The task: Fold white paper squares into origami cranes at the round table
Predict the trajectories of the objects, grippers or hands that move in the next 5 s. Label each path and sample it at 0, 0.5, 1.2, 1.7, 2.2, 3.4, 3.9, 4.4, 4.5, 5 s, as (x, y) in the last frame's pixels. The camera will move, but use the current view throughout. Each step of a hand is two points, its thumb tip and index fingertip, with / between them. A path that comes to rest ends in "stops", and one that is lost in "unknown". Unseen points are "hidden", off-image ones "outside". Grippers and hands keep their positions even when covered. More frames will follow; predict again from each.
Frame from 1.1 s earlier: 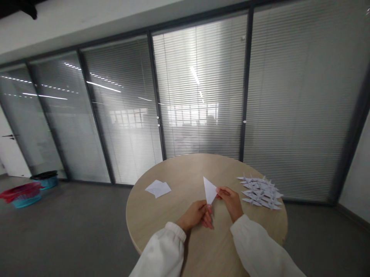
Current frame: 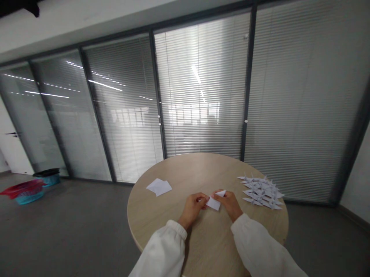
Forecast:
white paper square: (215, 201) (215, 198) (212, 204) (220, 196) (214, 200) (200, 196) (196, 194) (203, 200) stops
left hand: (209, 198)/(210, 202) (208, 195)/(209, 200) (209, 198)/(210, 202) (207, 197)/(207, 200) (209, 199)/(208, 197) (197, 188)/(196, 190) (190, 187)/(190, 191) (197, 190)/(200, 189) stops
right hand: (213, 195)/(213, 196) (218, 189)/(217, 192) (215, 192)/(213, 196) (226, 185)/(224, 189) (218, 190)/(216, 192) (214, 196)/(213, 198) (216, 194)/(215, 195) (206, 208)/(205, 198) stops

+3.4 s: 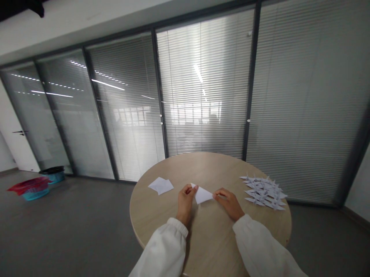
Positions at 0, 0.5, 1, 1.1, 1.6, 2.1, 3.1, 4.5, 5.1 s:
white paper square: (201, 195) (197, 193) (204, 199) (204, 199) (204, 198) (203, 198) (201, 199) (210, 205) (210, 200)
left hand: (198, 187)/(197, 189) (192, 186)/(191, 190) (199, 189)/(201, 188) (199, 189)/(202, 188) (200, 188)/(204, 187) (199, 187)/(204, 189) (200, 190)/(200, 194) (212, 201)/(216, 208) (209, 196)/(213, 203)
right hand: (215, 195)/(214, 198) (218, 193)/(216, 194) (208, 207)/(206, 197) (208, 205)/(207, 197) (210, 205)/(207, 197) (212, 200)/(208, 197) (212, 205)/(207, 205) (210, 200)/(214, 203) (211, 199)/(215, 192)

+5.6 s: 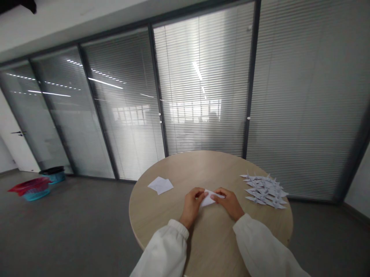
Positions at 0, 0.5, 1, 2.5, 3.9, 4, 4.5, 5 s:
right hand: (213, 196)/(214, 197) (214, 197)/(214, 199) (214, 197)/(214, 200) (215, 196)/(214, 194) (214, 197)/(214, 196) (213, 199)/(213, 199) (216, 194)/(216, 194) (216, 194)/(217, 185)

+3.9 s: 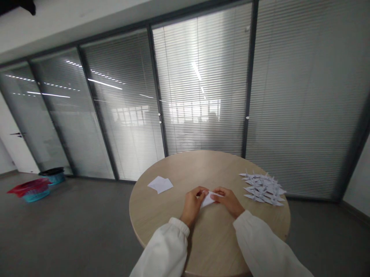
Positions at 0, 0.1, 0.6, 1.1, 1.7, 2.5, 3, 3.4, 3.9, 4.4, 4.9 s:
white paper square: (209, 199) (209, 200) (208, 196) (211, 197) (210, 194) (208, 205) (208, 205) (207, 207) (208, 206) (206, 203) (204, 202)
left hand: (207, 192)/(209, 192) (208, 193)/(210, 193) (204, 191)/(205, 190) (208, 195)/(208, 193) (207, 192)/(206, 191) (211, 200)/(210, 197) (210, 197)/(210, 198) (207, 191)/(207, 198) (209, 194)/(207, 197) (205, 191)/(203, 194) (201, 190)/(200, 193)
right hand: (213, 196)/(213, 195) (212, 197)/(212, 198) (216, 192)/(216, 193) (215, 193)/(216, 184) (214, 195)/(216, 189) (210, 203)/(215, 196) (210, 204)/(214, 196) (209, 205)/(212, 199) (211, 200)/(212, 204) (211, 202)/(211, 206) (211, 203)/(213, 210)

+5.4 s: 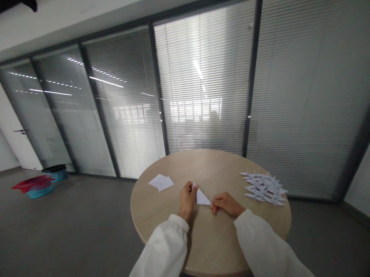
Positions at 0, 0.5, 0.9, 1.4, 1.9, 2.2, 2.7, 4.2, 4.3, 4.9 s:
white paper square: (201, 197) (201, 195) (210, 203) (209, 204) (209, 205) (210, 206) (211, 199) (211, 191) (212, 192) (211, 197)
left hand: (198, 186)/(197, 191) (197, 185)/(195, 190) (208, 190)/(206, 194) (204, 186)/(203, 197) (210, 193)/(209, 196) (211, 194)/(210, 196) (202, 183)/(209, 189) (206, 188)/(208, 187) (207, 188)/(209, 187) (208, 192)/(210, 190)
right hand: (212, 204)/(212, 210) (217, 190)/(214, 196) (210, 198)/(213, 203) (210, 201)/(213, 206) (210, 202)/(213, 206) (210, 201)/(213, 207) (214, 192)/(214, 201) (217, 190)/(214, 191) (219, 188)/(216, 190) (217, 189)/(216, 183)

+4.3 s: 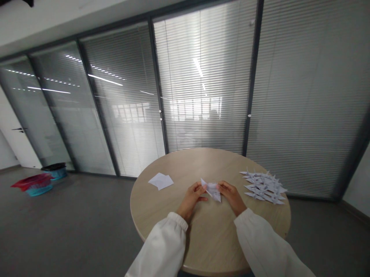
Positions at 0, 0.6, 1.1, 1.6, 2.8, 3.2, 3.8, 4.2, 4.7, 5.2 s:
white paper square: (212, 190) (211, 196) (204, 192) (208, 190) (211, 190) (211, 192) (212, 193) stops
left hand: (206, 187)/(209, 185) (208, 191)/(210, 189) (203, 187)/(203, 186) (208, 191)/(210, 190) (209, 190)/(206, 185) (209, 191)/(207, 187) (209, 190)/(209, 187) (209, 191)/(209, 190) (212, 195)/(206, 186) (209, 190)/(209, 192)
right hand: (218, 186)/(216, 189) (217, 188)/(216, 181) (213, 198)/(207, 193) (214, 191)/(212, 191) (215, 190)/(216, 184) (214, 190)/(214, 190) (214, 190)/(213, 191) (213, 192)/(213, 195) (214, 192)/(213, 194) (211, 196)/(214, 199)

